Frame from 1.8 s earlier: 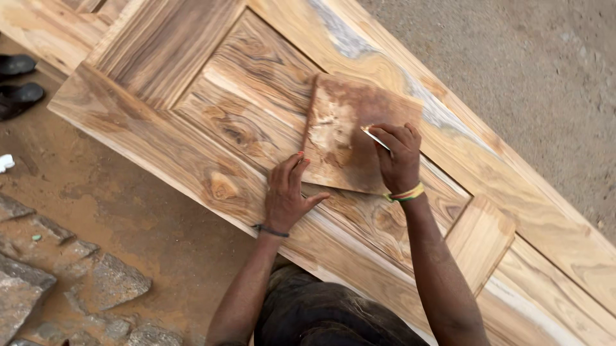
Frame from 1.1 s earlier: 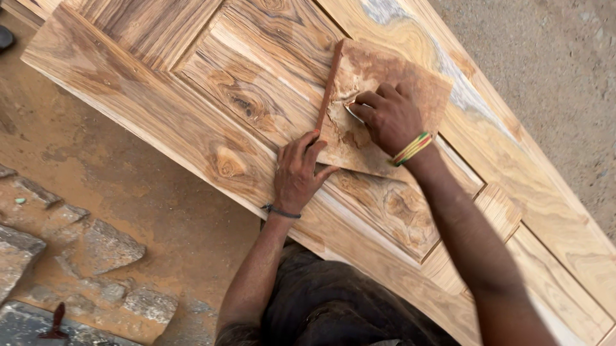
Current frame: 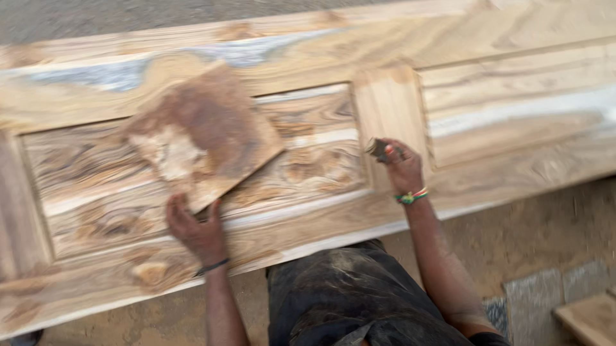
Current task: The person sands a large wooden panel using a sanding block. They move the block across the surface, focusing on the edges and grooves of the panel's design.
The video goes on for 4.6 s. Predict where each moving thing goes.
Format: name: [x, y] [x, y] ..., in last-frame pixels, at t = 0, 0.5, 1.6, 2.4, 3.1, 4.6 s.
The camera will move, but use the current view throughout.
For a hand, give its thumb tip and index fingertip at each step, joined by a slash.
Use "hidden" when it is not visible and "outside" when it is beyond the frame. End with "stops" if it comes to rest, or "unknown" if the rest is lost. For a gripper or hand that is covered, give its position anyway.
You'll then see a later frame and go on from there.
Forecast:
small metal putty scraper: [379, 149] [415, 184] [385, 171] [369, 183] [374, 189] [395, 180]
left hand: [219, 199]/[176, 192] [227, 188]/[194, 184] [220, 194]/[193, 187] [219, 197]/[194, 188] [220, 194]/[194, 189] [212, 200]/[189, 188]
right hand: [389, 147]/[381, 140] [418, 186]/[416, 179] [389, 172]/[389, 168] [369, 185]/[367, 180] [377, 193]/[370, 188] [395, 188]/[390, 181]

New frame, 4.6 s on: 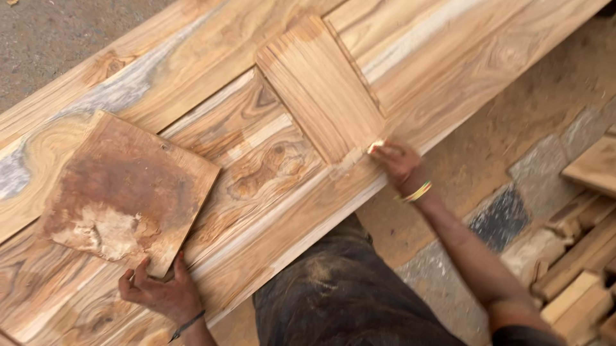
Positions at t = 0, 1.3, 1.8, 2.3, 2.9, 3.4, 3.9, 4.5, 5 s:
small metal putty scraper: [376, 147] [366, 161] [359, 181] [364, 180] [371, 153] [362, 175] [373, 161] [384, 161] [361, 170]
right hand: [379, 157]/[371, 150] [367, 167]/[363, 159] [360, 182]/[357, 180] [373, 177]/[369, 174] [372, 152]/[368, 151] [358, 171]/[357, 166] [376, 160]/[371, 157] [385, 161]/[380, 158] [361, 173]/[360, 168]

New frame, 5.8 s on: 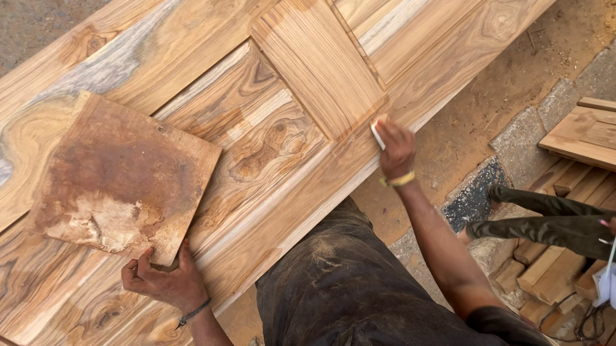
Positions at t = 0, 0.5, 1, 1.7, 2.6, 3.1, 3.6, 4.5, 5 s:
square wooden board with putty: [126, 178] [129, 177] [126, 180] [129, 181] [127, 173] [131, 161] [142, 164] [144, 168] [130, 161]
small metal putty scraper: [378, 135] [426, 98] [354, 151] [361, 168] [293, 116] [130, 170] [42, 285] [155, 159] [214, 154]
left hand: [186, 243]/[150, 254] [188, 240]/[153, 254] [190, 239]/[153, 253] [185, 242]/[129, 257] [125, 266]/[53, 255] [138, 272]/[26, 272] [139, 286]/[32, 283] [138, 290]/[38, 288] [131, 270]/[68, 280]
right hand: [380, 133]/[375, 123] [428, 99]/[425, 97] [361, 149]/[358, 146] [369, 164]/[363, 162] [290, 119]/[289, 110] [131, 170]/[117, 167] [72, 277]/[28, 291] [155, 158]/[145, 150] [215, 149]/[211, 143]

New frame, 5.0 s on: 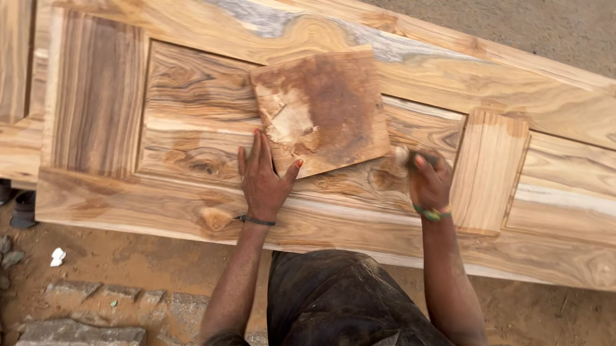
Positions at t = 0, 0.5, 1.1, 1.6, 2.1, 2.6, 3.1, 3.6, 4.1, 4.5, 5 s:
square wooden board with putty: [321, 111] [317, 107] [324, 123] [318, 168] [313, 253] [391, 242] stops
small metal putty scraper: [414, 160] [393, 142] [403, 124] [410, 176] [405, 256] [487, 263] [491, 243] [475, 220] [501, 233] [516, 243] [499, 232]
left hand: [303, 164]/[261, 132] [290, 179]/[259, 141] [282, 200]/[255, 162] [265, 268]/[259, 218] outside/[284, 322] [375, 325]/[346, 283] [360, 193]/[349, 165] [356, 194]/[346, 167] [360, 186]/[335, 150] [319, 219]/[290, 188] [376, 218]/[369, 183]
right hand: [421, 159]/[419, 153] [404, 137]/[401, 134] [417, 124]/[413, 115] [421, 174]/[411, 172] [412, 253]/[410, 253] [499, 264]/[495, 260] [507, 244]/[502, 241] [489, 221]/[482, 219] [517, 237]/[511, 233] [532, 248]/[526, 243] [513, 236]/[509, 230]

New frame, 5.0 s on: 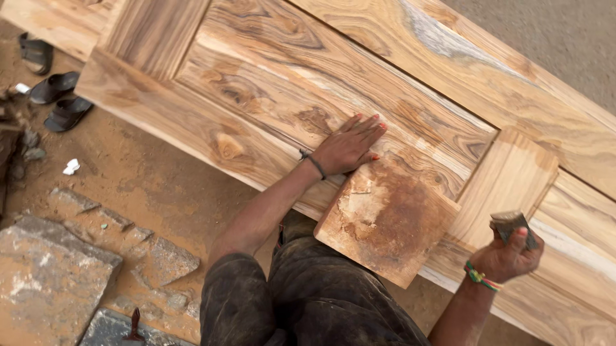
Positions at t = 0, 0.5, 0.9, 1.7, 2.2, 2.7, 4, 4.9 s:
square wooden board with putty: [387, 221] [387, 221] [387, 221] [387, 221] [392, 211] [417, 194] [420, 203] [420, 205]
small metal putty scraper: [510, 227] [521, 219] [507, 224] [460, 245] [538, 278] outside [563, 254] [577, 262]
left hand: [379, 160]/[387, 127] [229, 83]/[183, 66] [286, 116]/[272, 77] [341, 150]/[340, 113] [383, 256]/[383, 201] [419, 254]/[402, 204] stops
right hand: [524, 233]/[523, 230] [536, 227]/[529, 227] [522, 224]/[524, 222] [468, 254]/[463, 253] [548, 286]/[542, 278] [614, 274]/outside [565, 260]/[564, 253] [580, 272]/[586, 255]

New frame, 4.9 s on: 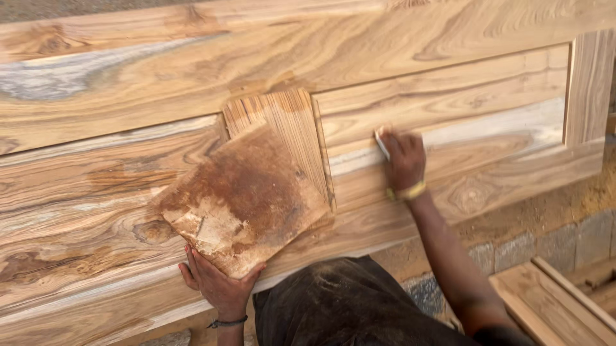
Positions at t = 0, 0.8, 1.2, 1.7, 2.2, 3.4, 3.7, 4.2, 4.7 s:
square wooden board with putty: [244, 200] [237, 197] [240, 195] [244, 195] [251, 197] [246, 192] [246, 188] [242, 190] [243, 197]
small metal putty scraper: [382, 144] [381, 139] [394, 118] [382, 157] [376, 141] [410, 112] [404, 104] [414, 112] [424, 132]
left hand: [263, 265]/[193, 252] [261, 261]/[189, 250] [262, 259]/[190, 246] [263, 259]/[192, 247] [267, 259]/[199, 250] [274, 250]/[208, 246] stops
right hand: [391, 150]/[382, 133] [396, 143]/[379, 143] [400, 114]/[394, 118] [392, 159]/[386, 155] [383, 143]/[379, 140] [414, 115]/[406, 104] [408, 107]/[402, 96] [419, 119]/[409, 106] [436, 136]/[430, 126]

